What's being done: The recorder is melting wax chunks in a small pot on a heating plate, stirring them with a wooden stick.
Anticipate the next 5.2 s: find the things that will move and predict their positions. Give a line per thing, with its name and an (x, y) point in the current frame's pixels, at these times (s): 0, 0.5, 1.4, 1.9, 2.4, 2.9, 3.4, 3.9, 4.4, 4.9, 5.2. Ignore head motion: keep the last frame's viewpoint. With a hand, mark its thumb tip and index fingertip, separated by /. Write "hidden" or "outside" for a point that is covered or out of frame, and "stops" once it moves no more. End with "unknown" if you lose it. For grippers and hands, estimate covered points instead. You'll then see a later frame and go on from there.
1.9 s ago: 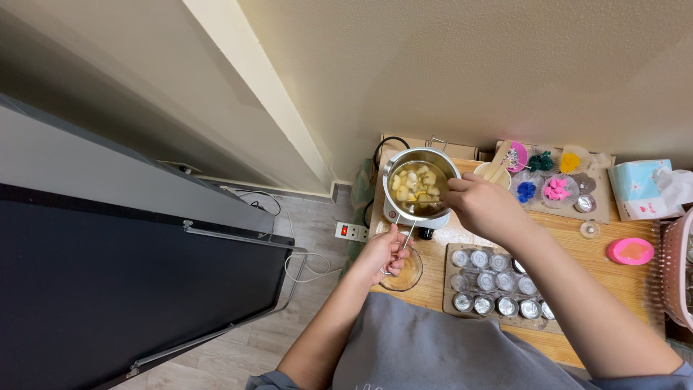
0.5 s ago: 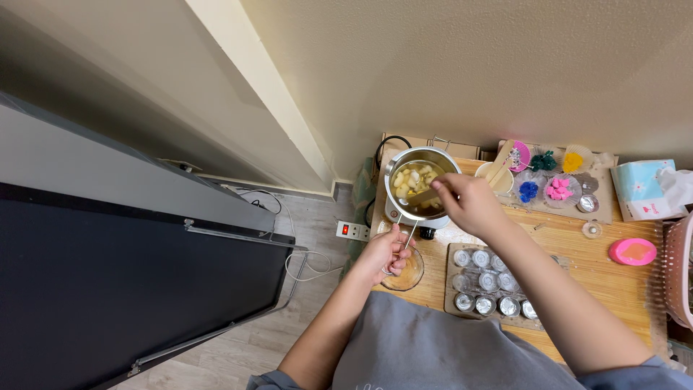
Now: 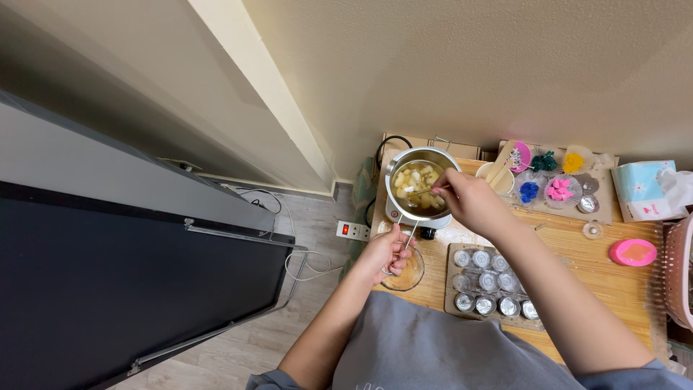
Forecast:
wooden stirring stick: (435, 195) (432, 198) (431, 198) (429, 198) (431, 198) (435, 198) (435, 198) (428, 201) (436, 189) (443, 188) (445, 179)
right hand: (434, 190)/(440, 187) (434, 200)/(443, 192) (432, 200)/(441, 191) (428, 199)/(437, 191) (431, 196)/(441, 189) (441, 193)/(450, 186) (450, 195)/(451, 187) (446, 203)/(441, 203) (441, 199)/(445, 199) (470, 190)/(467, 188) (459, 186)/(462, 186)

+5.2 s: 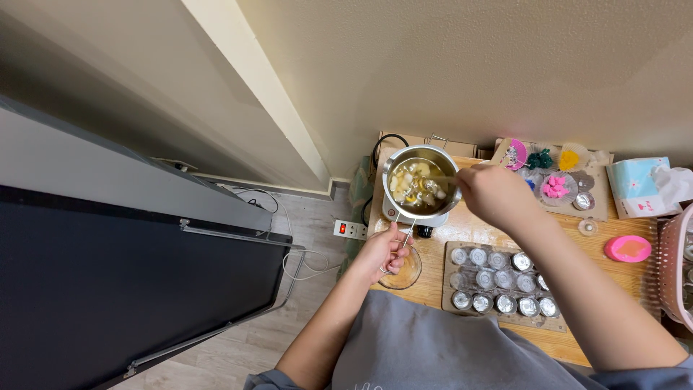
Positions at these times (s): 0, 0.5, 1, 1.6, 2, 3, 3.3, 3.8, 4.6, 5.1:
wooden stirring stick: (443, 179) (429, 194) (444, 191) (445, 183) (435, 199) (439, 180) (446, 197) (446, 187) (444, 181) (438, 194)
right hand: (457, 186)/(460, 185) (443, 199)/(445, 197) (458, 194)/(465, 196) (458, 185)/(464, 185) (439, 205)/(442, 203) (456, 186)/(462, 184) (458, 199)/(466, 202) (460, 190)/(472, 194) (458, 185)/(466, 187) (449, 200)/(454, 199)

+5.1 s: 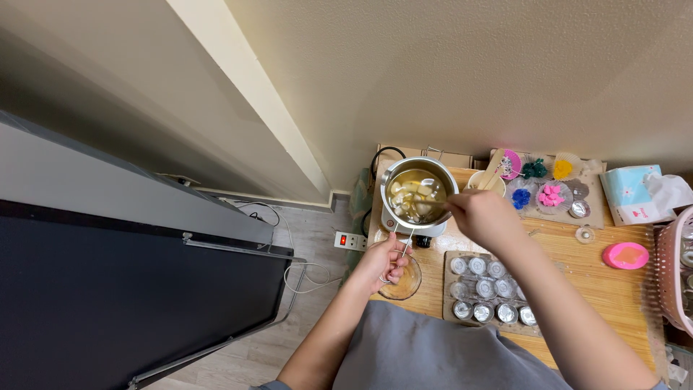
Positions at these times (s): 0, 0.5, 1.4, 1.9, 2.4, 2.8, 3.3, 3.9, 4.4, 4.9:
right hand: (447, 208)/(451, 207) (445, 209)/(445, 204) (434, 208)/(435, 201) (439, 199)/(440, 195) (451, 208)/(454, 204) (444, 203)/(442, 196) (455, 203)/(462, 203) (445, 202)/(448, 199) (442, 205)/(445, 204) (454, 203)/(459, 204)

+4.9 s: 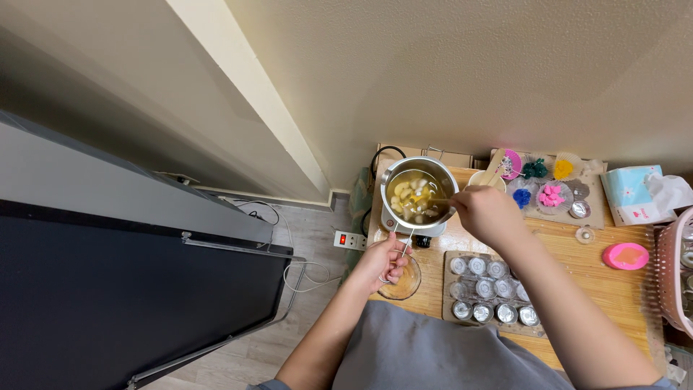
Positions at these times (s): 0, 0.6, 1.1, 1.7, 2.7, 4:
wooden stirring stick: (441, 202) (444, 211) (446, 183) (430, 193) (434, 190) (439, 207)
right hand: (454, 203)/(458, 204) (455, 210)/(463, 209) (455, 190)/(459, 189) (438, 204)/(439, 200) (441, 198)/(441, 194) (445, 214)/(448, 218)

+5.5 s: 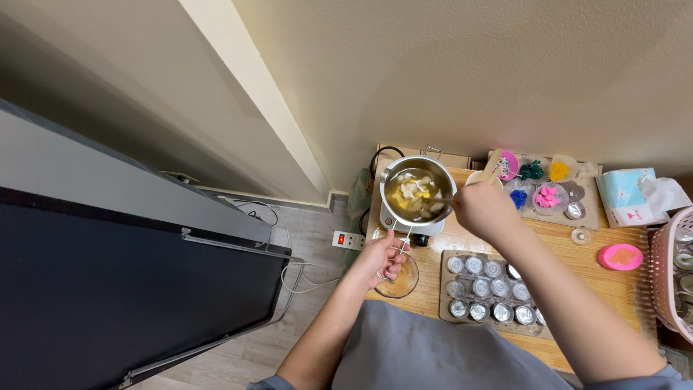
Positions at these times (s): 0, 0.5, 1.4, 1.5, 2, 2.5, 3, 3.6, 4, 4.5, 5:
wooden stirring stick: (442, 200) (421, 194) (428, 192) (436, 196) (441, 202) (431, 207) (428, 204) (440, 187) (445, 195) (435, 188) (435, 211)
right hand: (457, 205)/(460, 207) (429, 204)/(433, 206) (438, 206)/(442, 208) (447, 203)/(445, 202) (453, 206)/(456, 209) (445, 212)/(448, 214) (441, 212)/(443, 213) (456, 199)/(460, 200) (465, 204)/(464, 202) (455, 197)/(456, 192) (454, 211)/(455, 206)

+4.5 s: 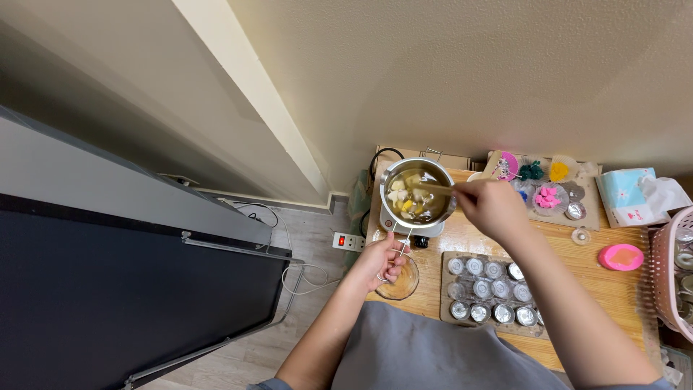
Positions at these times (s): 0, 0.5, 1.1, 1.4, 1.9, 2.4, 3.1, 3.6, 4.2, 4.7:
wooden stirring stick: (435, 188) (435, 211) (443, 203) (426, 200) (439, 210) (440, 183) (440, 185) (428, 197) (430, 206) (442, 208)
right hand: (455, 197)/(455, 192) (453, 211)/(455, 207) (461, 205)/(461, 203) (449, 205)/(450, 200) (455, 211)/(455, 208) (461, 192)/(460, 189) (460, 196)/(460, 191) (453, 206)/(452, 203) (450, 210)/(450, 206) (461, 209)/(459, 206)

